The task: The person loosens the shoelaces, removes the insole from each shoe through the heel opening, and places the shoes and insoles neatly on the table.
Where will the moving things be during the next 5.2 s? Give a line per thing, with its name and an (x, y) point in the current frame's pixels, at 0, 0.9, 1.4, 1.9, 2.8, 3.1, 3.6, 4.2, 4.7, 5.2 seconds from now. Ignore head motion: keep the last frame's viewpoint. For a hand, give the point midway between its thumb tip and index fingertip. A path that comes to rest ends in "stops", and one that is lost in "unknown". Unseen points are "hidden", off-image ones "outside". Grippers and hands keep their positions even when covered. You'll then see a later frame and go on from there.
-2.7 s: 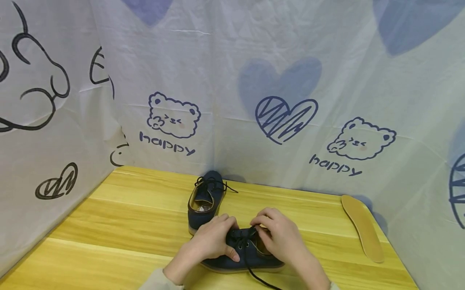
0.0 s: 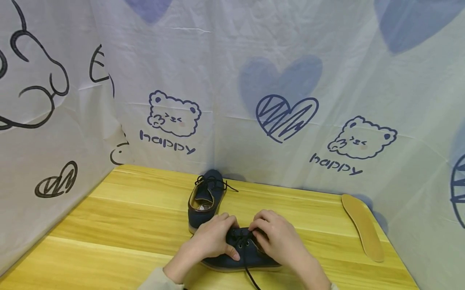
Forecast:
right hand: (249, 227) (261, 220) (255, 219) (247, 228) (254, 224) (257, 222) (253, 225) (248, 230) (250, 227) (257, 223)

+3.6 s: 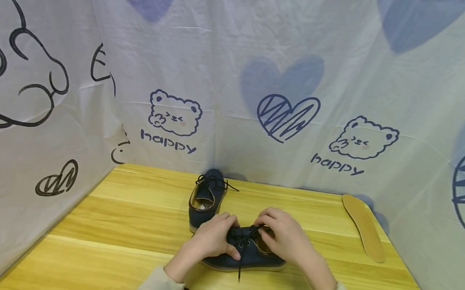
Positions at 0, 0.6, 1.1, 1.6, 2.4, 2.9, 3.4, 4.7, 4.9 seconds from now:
right hand: (254, 225) (248, 230) (251, 227) (257, 223) (249, 230) (250, 230) (253, 227) (281, 214) (280, 215)

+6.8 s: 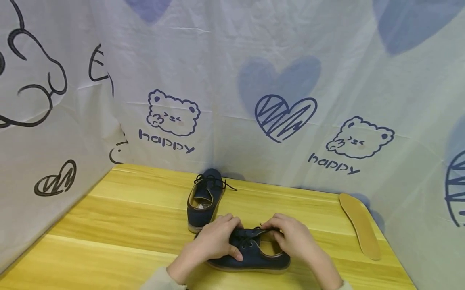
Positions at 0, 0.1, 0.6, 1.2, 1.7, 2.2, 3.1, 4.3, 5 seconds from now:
navy lace-up shoe: (247, 251) (249, 252) (259, 250) (258, 245) (248, 236) stops
tan insole: (270, 247) (272, 249) (279, 256) (269, 253) (250, 244) (249, 242) (249, 242) (250, 238) (250, 242)
left hand: (241, 240) (244, 241) (251, 232) (246, 223) (237, 216) (238, 219) (232, 224) (227, 218) (235, 222)
right hand: (263, 226) (266, 228) (277, 235) (273, 234) (256, 228) (254, 224) (257, 226) (266, 227) (258, 224)

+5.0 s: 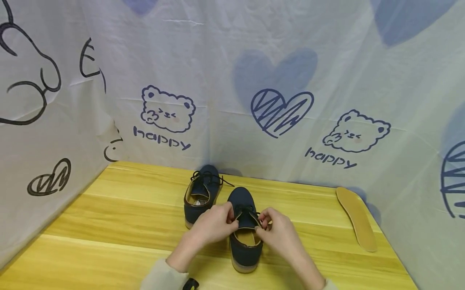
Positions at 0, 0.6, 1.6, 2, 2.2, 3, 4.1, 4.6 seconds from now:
navy lace-up shoe: (246, 230) (248, 231) (256, 241) (256, 252) (251, 252) (242, 251) stops
tan insole: (247, 238) (252, 239) (270, 250) (279, 258) (277, 254) (272, 247) (265, 246) (265, 243)
left hand: (232, 219) (237, 221) (243, 221) (247, 233) (244, 238) (237, 238) stops
right hand: (255, 220) (261, 221) (268, 227) (268, 230) (263, 226) (260, 221) (256, 236) (254, 238)

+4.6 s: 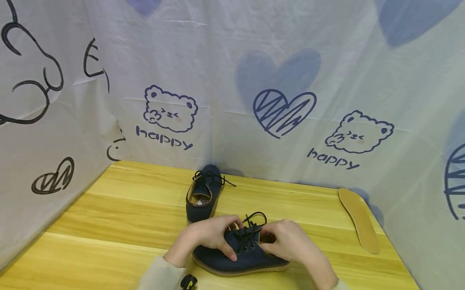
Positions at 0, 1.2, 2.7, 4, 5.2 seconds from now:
right hand: (256, 239) (258, 241) (257, 237) (257, 230) (269, 226)

